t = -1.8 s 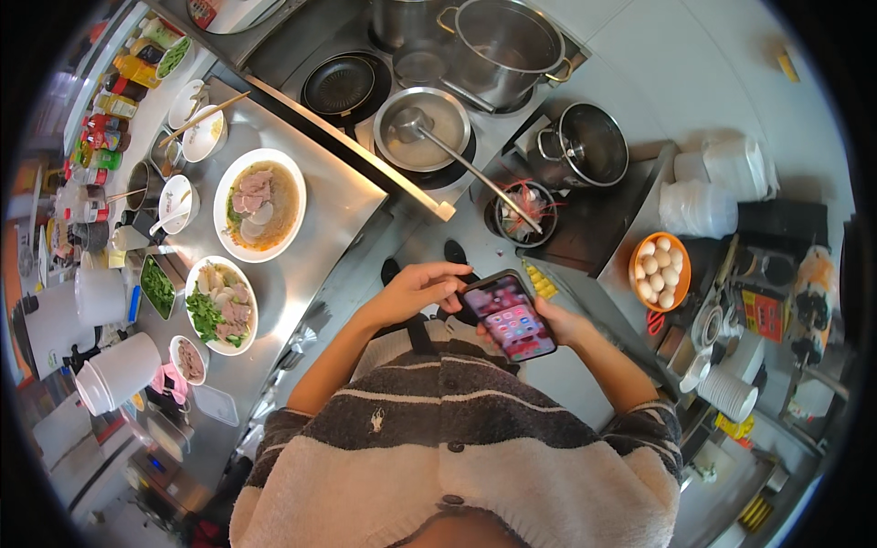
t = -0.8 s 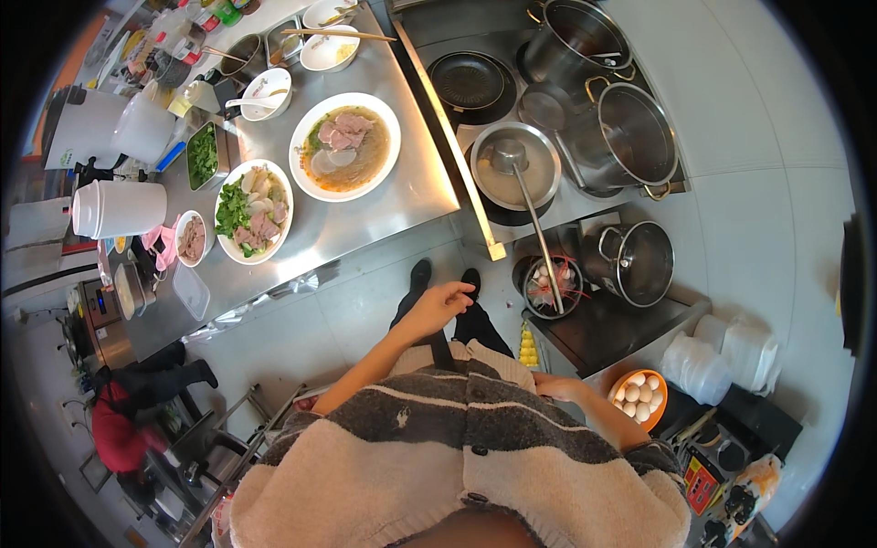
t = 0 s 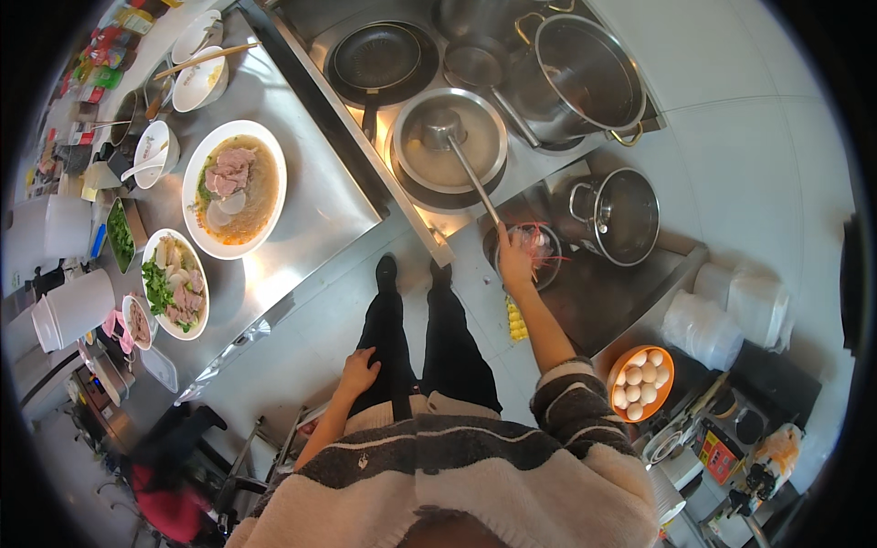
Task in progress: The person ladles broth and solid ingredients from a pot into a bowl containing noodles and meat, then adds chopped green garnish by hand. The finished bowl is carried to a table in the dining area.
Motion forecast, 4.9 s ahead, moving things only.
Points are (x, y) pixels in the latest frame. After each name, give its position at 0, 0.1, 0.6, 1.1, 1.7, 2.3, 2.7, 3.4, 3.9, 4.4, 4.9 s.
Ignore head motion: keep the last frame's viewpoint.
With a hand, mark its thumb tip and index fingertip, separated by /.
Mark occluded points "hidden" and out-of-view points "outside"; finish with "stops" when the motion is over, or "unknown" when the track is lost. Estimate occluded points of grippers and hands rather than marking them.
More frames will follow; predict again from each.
long-handled steel ladle: (474, 181) (481, 183) (477, 207) (480, 186) (490, 198) (465, 199) (479, 198) (467, 184) (474, 204) stops
right hand: (508, 247)/(504, 221) (514, 253)/(511, 226) (496, 259)/(498, 236) (503, 251)/(506, 217) (503, 254)/(506, 225) (484, 239)/(478, 220) (494, 257)/(496, 232) (483, 249)/(484, 214) (460, 230)/(463, 215) (454, 220)/(461, 204) (462, 169)/(462, 180)

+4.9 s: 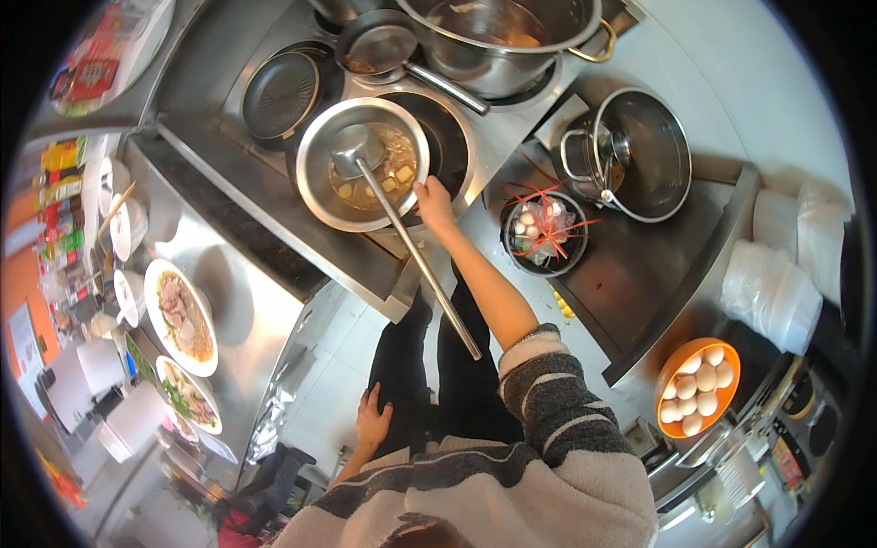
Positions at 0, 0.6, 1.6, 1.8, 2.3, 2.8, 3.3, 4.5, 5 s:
long-handled steel ladle: (403, 234) (403, 234) (428, 215) (418, 226) (417, 242) (418, 241) (434, 210) (428, 232) (425, 240)
left hand: (388, 405)/(375, 382) (419, 412)/(405, 396) (424, 404)/(410, 390) unknown
right hand: (414, 180)/(421, 192) (455, 204)/(474, 187) (483, 270)/(477, 235) (474, 276)/(468, 240) (474, 289)/(471, 252) (480, 293)/(479, 255) (510, 265)/(498, 227) (513, 272)/(495, 242) (508, 292)/(496, 259)

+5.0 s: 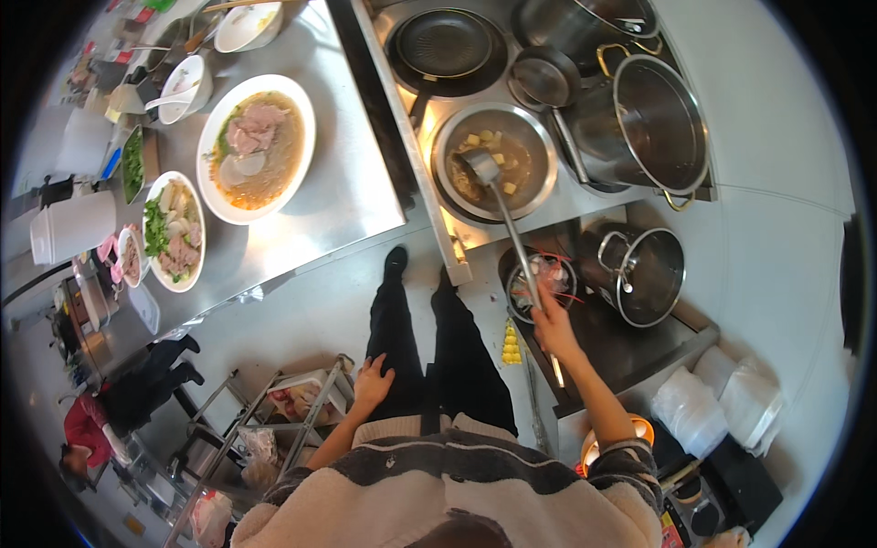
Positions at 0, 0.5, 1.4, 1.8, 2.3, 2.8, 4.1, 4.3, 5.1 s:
long-handled steel ladle: (515, 240) (509, 247) (509, 251) (505, 252) (512, 235) (495, 243) (535, 247) (548, 250) (548, 258)
left hand: (391, 370)/(381, 353) (348, 373)/(327, 355) (222, 478)/(216, 482) (215, 478)/(214, 482) (220, 455)/(230, 460) (389, 364)/(393, 374) (407, 359)/(411, 361) (405, 355)/(412, 357) (399, 353)/(406, 351)
right hand: (534, 311)/(537, 283) (523, 322)/(530, 292) (524, 325)/(531, 296) (518, 328)/(526, 298) (538, 297)/(535, 274) (503, 307)/(514, 277) (561, 323)/(552, 299) (574, 334)/(565, 305) (569, 345)/(562, 317)

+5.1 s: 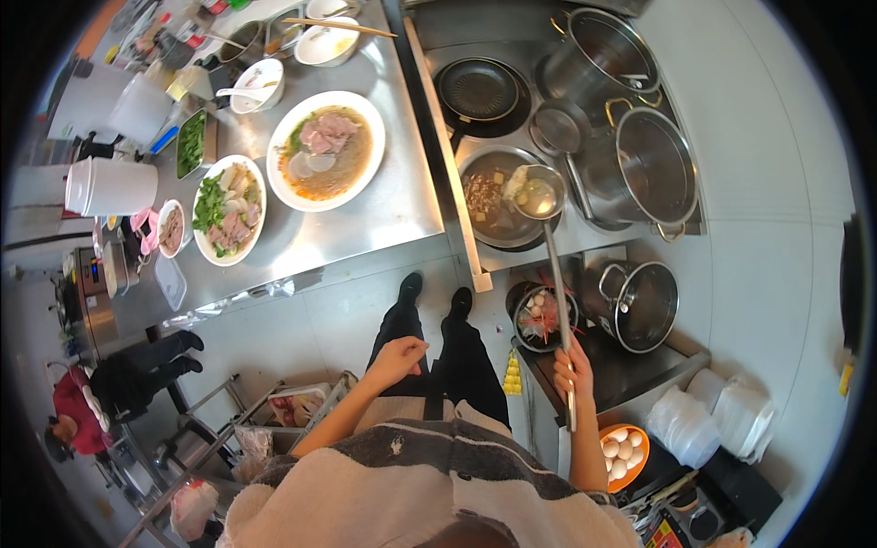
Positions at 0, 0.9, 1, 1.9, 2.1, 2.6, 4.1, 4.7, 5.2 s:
long-handled steel ladle: (556, 274) (424, 219) (423, 218) (429, 206) (422, 214) (427, 206) (553, 247) (523, 248) (523, 260)
left hand: (422, 349)/(427, 350) (436, 354)/(440, 353) (436, 354)/(439, 353) (435, 355)/(439, 352) (435, 355)/(439, 352) (433, 354)/(437, 354) (432, 366)/(436, 366) stops
right hand: (573, 349)/(566, 327) (506, 320)/(490, 281) (503, 317)/(489, 276) (504, 320)/(496, 269) (499, 320)/(488, 271) (504, 316)/(494, 264) (561, 308)/(568, 277) (526, 292)/(536, 268) (525, 305)/(534, 283)

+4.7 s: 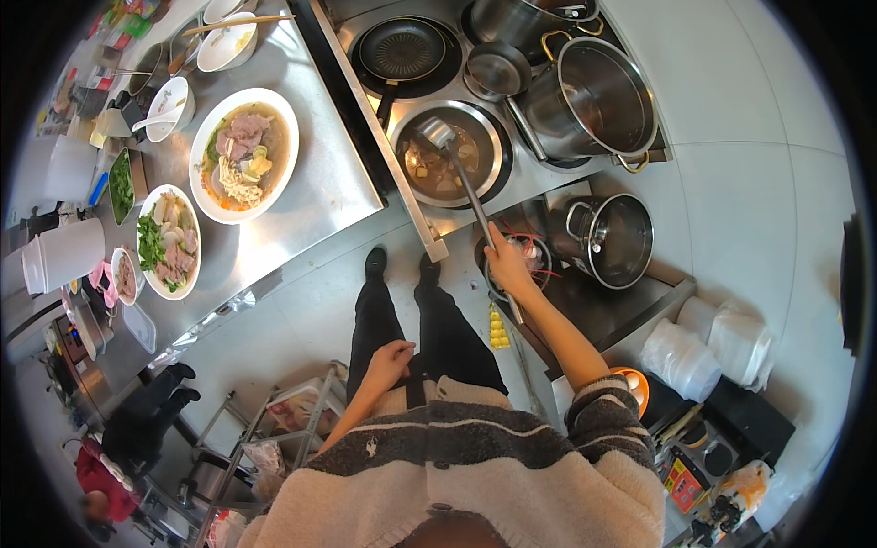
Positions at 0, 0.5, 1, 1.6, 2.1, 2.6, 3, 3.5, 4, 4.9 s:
long-handled steel ladle: (476, 204) (477, 217) (481, 226) (486, 228) (474, 237) (471, 238) (481, 224) (516, 186) (376, 173) (361, 163)
right hand: (487, 250)/(493, 223) (489, 264)/(494, 239) (494, 277)/(499, 252) (504, 278)/(506, 252) (497, 291)/(500, 263) (495, 296)/(498, 271) (512, 272)/(505, 253) (554, 271)/(548, 238) (467, 280)/(450, 228) (438, 255)/(425, 205)

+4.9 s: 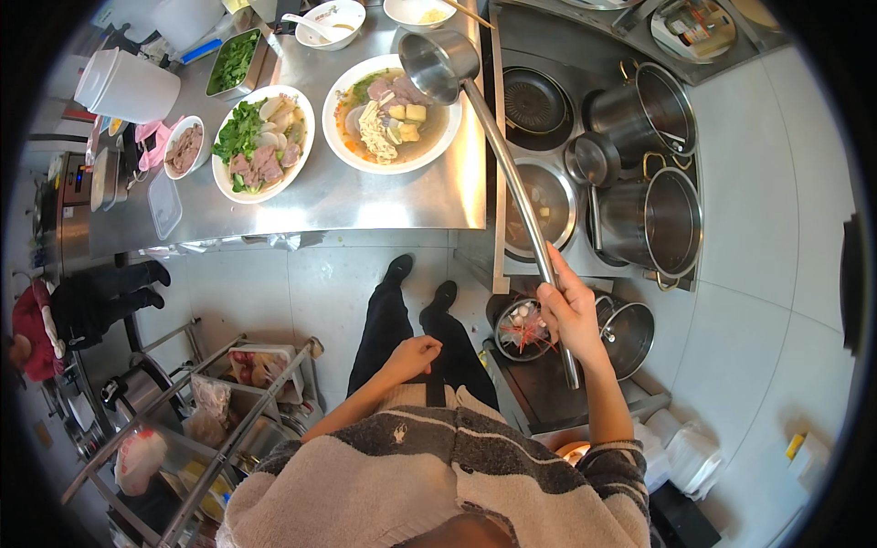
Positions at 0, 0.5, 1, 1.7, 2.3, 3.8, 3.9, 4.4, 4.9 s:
long-handled steel ladle: (517, 189) (582, 253) (551, 269) (571, 256) (575, 267) (534, 274) (532, 277) (537, 280) (557, 278)
right hand: (544, 290)/(546, 248) (575, 348)/(583, 316) (548, 333)/(560, 306) (577, 312)/(585, 286) (582, 303)/(584, 281) (535, 322)/(542, 303) (533, 322)/(538, 304) (547, 322)/(543, 306) (561, 327)/(560, 308)

